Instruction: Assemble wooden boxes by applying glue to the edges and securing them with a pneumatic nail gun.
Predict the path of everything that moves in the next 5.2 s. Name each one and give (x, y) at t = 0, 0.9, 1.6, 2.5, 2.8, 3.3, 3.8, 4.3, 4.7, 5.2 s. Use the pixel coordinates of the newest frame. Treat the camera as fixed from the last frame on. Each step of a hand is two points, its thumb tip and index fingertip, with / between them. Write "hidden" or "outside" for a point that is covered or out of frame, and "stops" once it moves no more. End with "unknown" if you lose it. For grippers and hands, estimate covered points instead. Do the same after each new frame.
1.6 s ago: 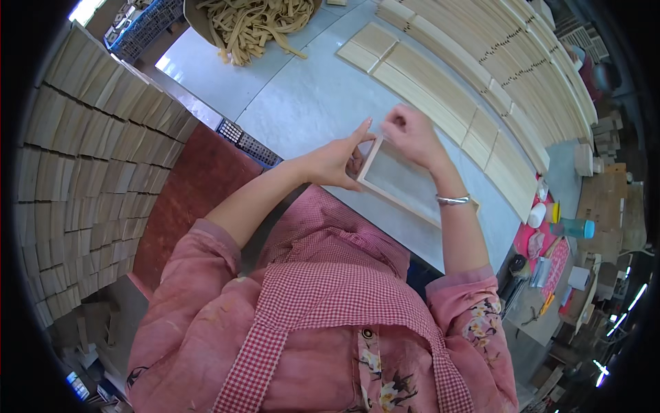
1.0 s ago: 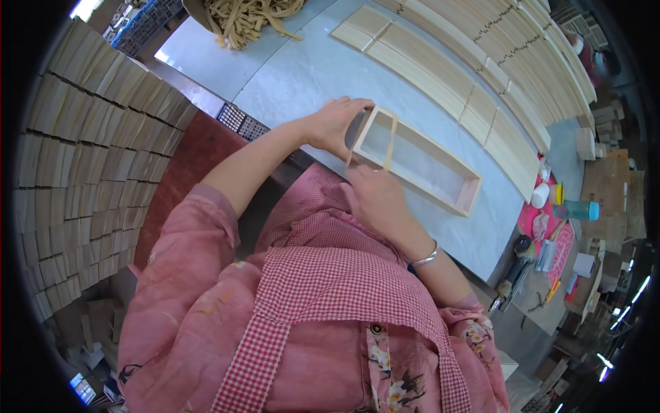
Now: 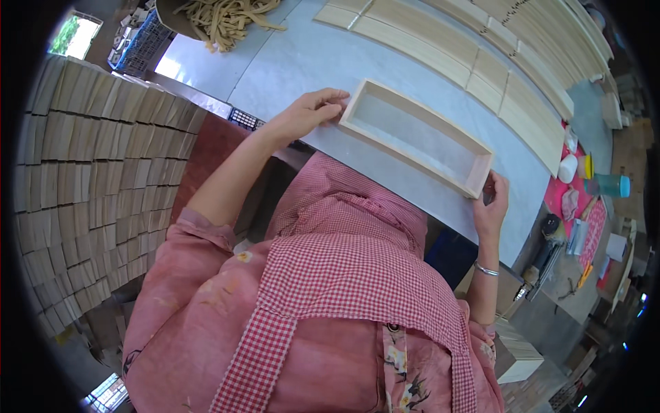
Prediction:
rectangular wooden box frame: (418, 137) (414, 141) (439, 117) (435, 175) (440, 156) (446, 135) (442, 140) (437, 143) (437, 139) (442, 144)
tan rubber band: (405, 163) (403, 168) (431, 139) hidden hidden hidden hidden hidden hidden hidden
white glue bottle with red nozzle: (568, 167) (568, 167) (568, 167) (577, 181) (592, 198) (448, 162) (437, 146) (448, 118) (482, 143) (524, 186)
left hand: (344, 121)/(347, 101) (332, 125)/(337, 117) (330, 112)/(341, 92) (365, 171)/(378, 148) (408, 179)/(426, 166) (417, 202)/(436, 185) (415, 203)/(431, 186) (414, 202)/(426, 187) (414, 201)/(421, 188) (412, 199)/(415, 190)
right hand: (475, 192)/(486, 169) (478, 189)/(484, 172) (490, 192)/(497, 175) (573, 178)/(575, 190) (592, 207)/(591, 208) (450, 169)/(473, 146) (436, 157)/(464, 129) (440, 127)/(471, 105) (475, 148)/(505, 133) (518, 188)/(544, 183)

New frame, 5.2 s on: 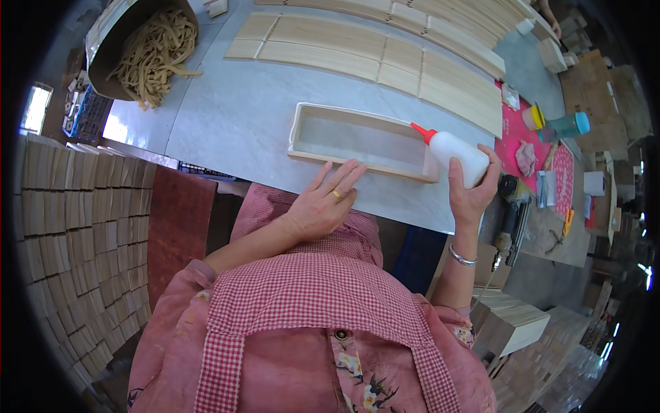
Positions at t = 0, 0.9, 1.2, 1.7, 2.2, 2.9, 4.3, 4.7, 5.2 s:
white glue bottle with red nozzle: (456, 156) (475, 214) (416, 200) (355, 182) (433, 210) (492, 204) (514, 128) stops
thin wooden base panel: hidden hidden hidden hidden hidden hidden (520, 324) (554, 305) (415, 108)
left hand: (348, 202)/(349, 193) (346, 203)/(351, 191) (354, 206)/(361, 185) (352, 212)/(357, 187) (352, 211)/(357, 185) (343, 208)/(340, 196) (285, 182)/(281, 182) (243, 173)/(241, 181) (218, 164)/(222, 170)
right hand: (453, 160)/(480, 146) (472, 217)/(498, 204) (419, 208)/(448, 188) (354, 188)/(383, 162) (430, 214)/(459, 198) (491, 207)/(506, 207) (528, 319)/(519, 335) (554, 296)/(548, 313) (423, 153)/(438, 104)

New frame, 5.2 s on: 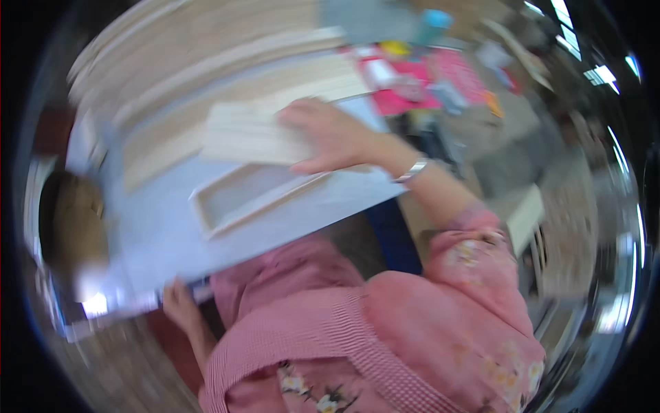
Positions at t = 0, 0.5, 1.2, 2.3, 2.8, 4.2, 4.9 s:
thin wooden base panel: (270, 136) (241, 190) (254, 186) (266, 184) (269, 184) (268, 181) (262, 195)
left hand: (178, 280)/(184, 282) (223, 246)/(211, 235) (207, 248)/(204, 247) (204, 233)/(210, 233) (212, 229)/(215, 231) (311, 188)/(294, 168) (297, 216)/(281, 196)
right hand: (302, 164)/(286, 118) (287, 192)/(249, 157) (275, 205)/(246, 179) (341, 183)/(339, 190) (345, 163)/(344, 168) (344, 176)/(345, 175) (321, 175)/(318, 169)

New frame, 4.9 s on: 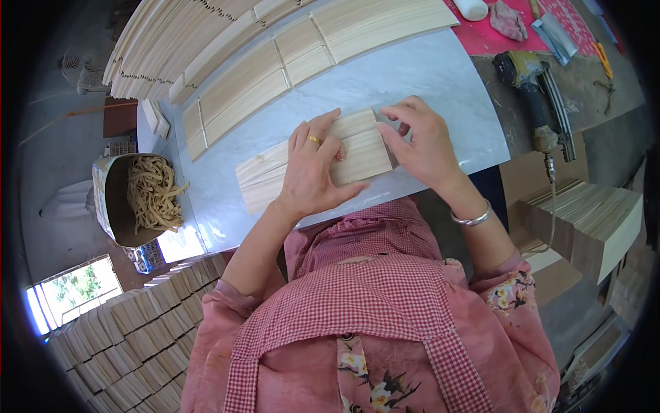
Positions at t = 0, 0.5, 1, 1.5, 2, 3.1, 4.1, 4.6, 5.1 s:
yellow pneumatic nail gun: (534, 97) (534, 97) (534, 97) (534, 97) (534, 81) (445, 154) (423, 116) (393, 75) (400, 70)
left hand: (360, 181)/(337, 161) (364, 180)/(341, 162) (364, 177)/(338, 161) (370, 176)/(343, 159) (374, 142)/(348, 131) (381, 139)/(358, 114) unknown
right hand: (388, 133)/(384, 126) (377, 129)/(373, 119) (405, 172)/(401, 168) (419, 172)/(415, 164) (536, 99)/(548, 86) (442, 177)/(454, 170) (426, 142)/(441, 146) (397, 96)/(419, 96) (407, 96)/(428, 93)

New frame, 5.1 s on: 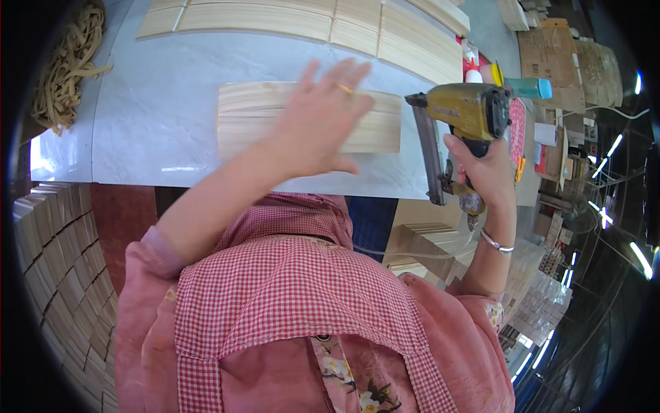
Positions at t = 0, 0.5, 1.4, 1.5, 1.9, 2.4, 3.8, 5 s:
rectangular wooden box frame: (309, 122) (350, 118) (351, 120) (346, 117) (345, 119) (345, 120) (327, 116) (330, 120)
thin wooden base panel: (309, 119) (353, 114) (354, 116) (350, 114) (348, 113) (349, 114) (330, 109) (334, 116)
yellow pneumatic nail gun: (459, 124) (445, 187) (441, 184) (434, 187) (349, 206) (336, 199) (303, 139) (400, 90)
left hand: (344, 153)/(357, 100) (297, 139)/(311, 81) (294, 141)/(307, 84) (289, 145)/(300, 87) (287, 149)/(301, 91) (291, 149)/(303, 90) (291, 150)/(250, 89) (317, 155)/(304, 108)
right hand: (447, 139)/(455, 145) (435, 193)/(440, 198) (426, 191)/(433, 189) (423, 197)/(431, 192) (361, 209)/(375, 193) (355, 212)/(364, 196) (350, 158)/(365, 141) (417, 120)/(430, 108)

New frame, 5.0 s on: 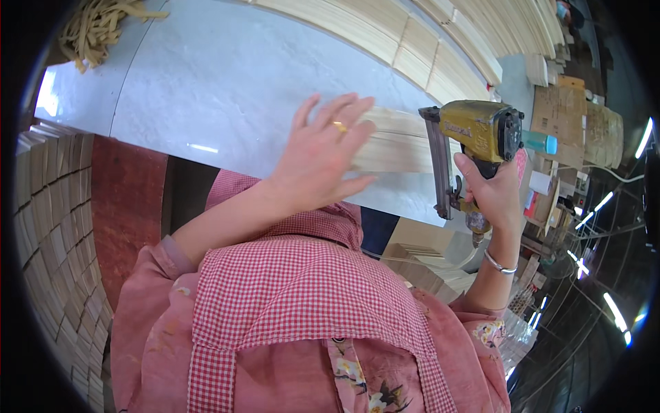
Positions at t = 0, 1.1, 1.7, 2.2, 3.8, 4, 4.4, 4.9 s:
rectangular wooden box frame: (384, 141) (388, 141) (233, 82) (185, 90) hidden hidden hidden hidden
thin wooden base panel: (388, 139) (391, 140) (235, 92) (186, 94) hidden hidden hidden hidden
yellow pneumatic nail gun: (471, 142) (469, 148) (470, 191) (464, 188) (472, 191) stops
long grooved wooden strip: (387, 50) (387, 50) (387, 50) (387, 50) (387, 50) (376, 45) (375, 62) (401, 63)
left hand: (363, 170)/(367, 126) (385, 163)/(400, 132) (190, 123)/(198, 101) (213, 172)/(209, 156) unknown
right hand: (458, 160)/(467, 152) (465, 163)/(471, 157) (466, 210)/(481, 198) (455, 181)/(467, 173) (343, 133)/(351, 112) (429, 112)/(441, 94) (440, 124)/(444, 110) (466, 123)/(468, 121)

